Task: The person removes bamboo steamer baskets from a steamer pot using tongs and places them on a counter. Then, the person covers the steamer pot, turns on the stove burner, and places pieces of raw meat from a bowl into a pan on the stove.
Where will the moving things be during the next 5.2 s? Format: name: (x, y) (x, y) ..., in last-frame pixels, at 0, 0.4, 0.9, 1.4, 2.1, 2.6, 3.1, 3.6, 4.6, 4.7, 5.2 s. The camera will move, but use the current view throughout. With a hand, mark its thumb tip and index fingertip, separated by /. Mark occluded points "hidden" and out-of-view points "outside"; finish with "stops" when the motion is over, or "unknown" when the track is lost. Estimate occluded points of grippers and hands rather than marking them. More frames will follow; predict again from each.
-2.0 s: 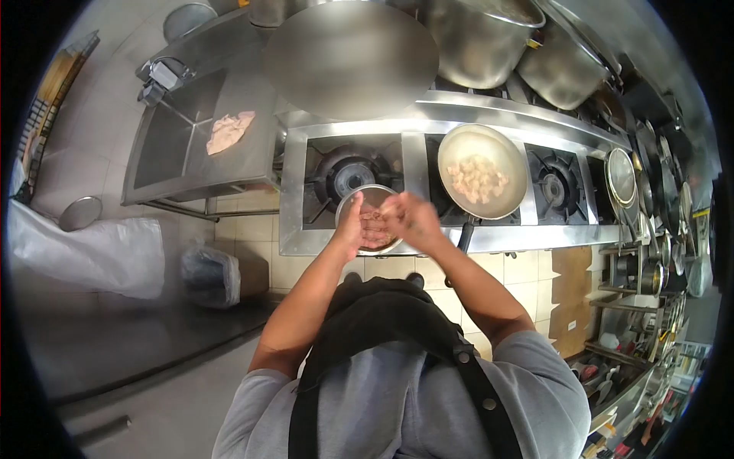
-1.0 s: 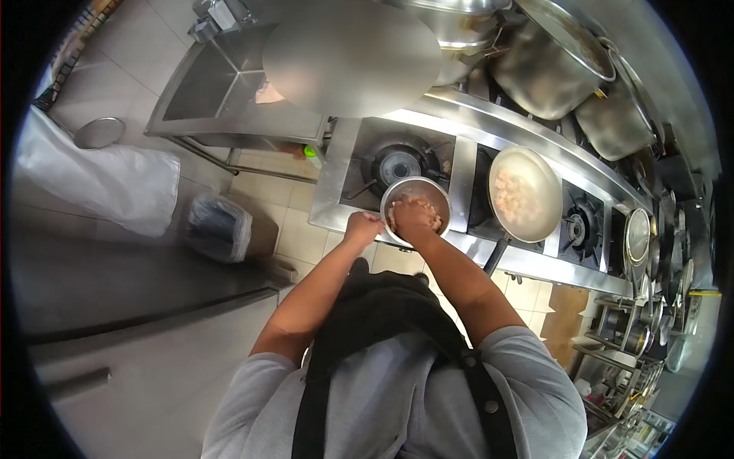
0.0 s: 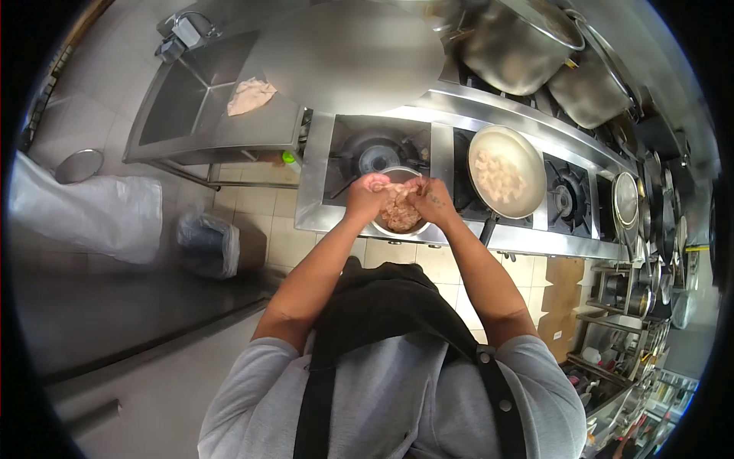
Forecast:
left hand: (387, 188)/(387, 178) (385, 187)/(384, 173) (399, 192)/(397, 178) (392, 193)/(392, 192) (403, 197)/(402, 187) (397, 189)/(400, 186) (400, 194)/(397, 189) (397, 199)/(396, 197) (395, 200)/(391, 199) (393, 200)/(390, 198) (390, 208)/(388, 208)
right hand: (411, 195)/(411, 187) (417, 195)/(414, 193) (410, 197)/(407, 187) (418, 189)/(412, 186) (414, 191)/(411, 188) (417, 191)/(413, 189) (409, 196)/(412, 194) (404, 193)/(410, 196) (404, 179)/(407, 181) stops

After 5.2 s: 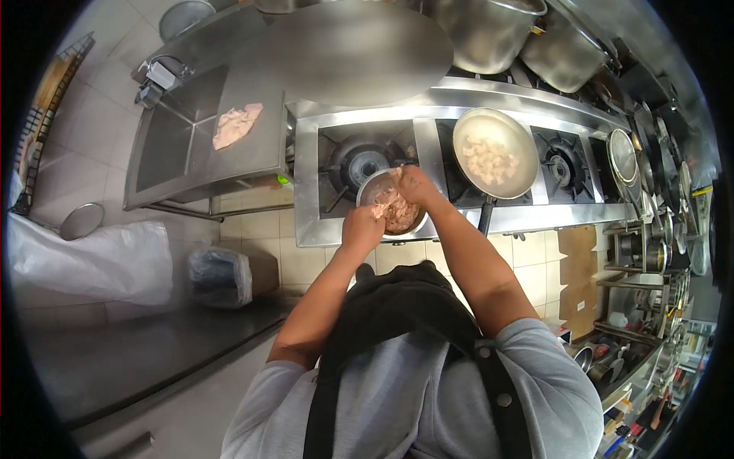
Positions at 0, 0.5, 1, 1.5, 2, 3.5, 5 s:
left hand: (380, 212)/(379, 212) (394, 204)/(391, 190) (381, 183)/(393, 186) (388, 190)/(391, 196) (391, 194)/(393, 194) (392, 197)/(389, 201) (392, 208)/(389, 206)
right hand: (392, 175)/(398, 176) (397, 190)/(398, 186) (399, 192)/(393, 169) (402, 192)/(399, 184) (397, 200)/(397, 183) (397, 201)/(394, 187) (399, 208)/(400, 201)

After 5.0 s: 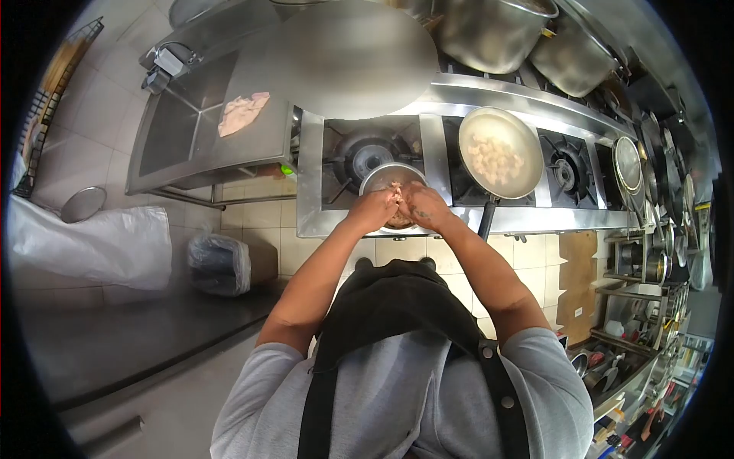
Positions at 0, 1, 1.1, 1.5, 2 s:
right hand: (401, 202)/(403, 195) (412, 173)/(407, 173) (409, 179)/(400, 174) (406, 190)/(399, 187) (415, 177)/(418, 174)

